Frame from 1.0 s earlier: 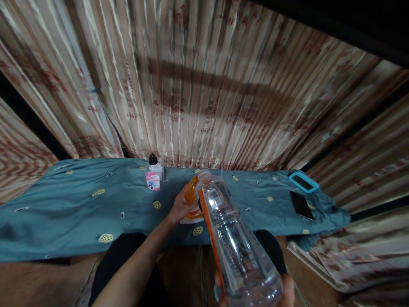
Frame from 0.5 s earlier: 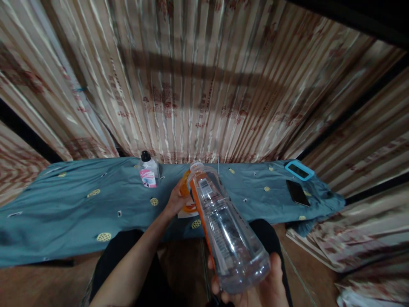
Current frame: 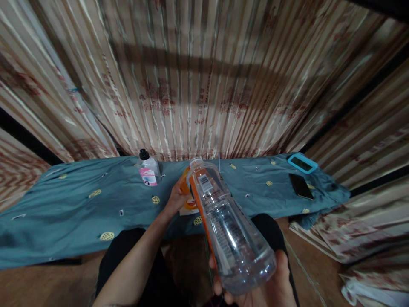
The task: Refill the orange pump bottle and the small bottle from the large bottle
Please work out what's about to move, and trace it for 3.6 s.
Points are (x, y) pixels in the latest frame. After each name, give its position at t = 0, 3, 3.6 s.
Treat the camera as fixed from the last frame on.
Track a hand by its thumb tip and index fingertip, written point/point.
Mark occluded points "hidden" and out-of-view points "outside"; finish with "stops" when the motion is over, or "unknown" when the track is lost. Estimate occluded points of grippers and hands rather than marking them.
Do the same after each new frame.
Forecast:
right hand: (283, 255)/(222, 245) (277, 263)/(220, 245) (278, 264)/(220, 244)

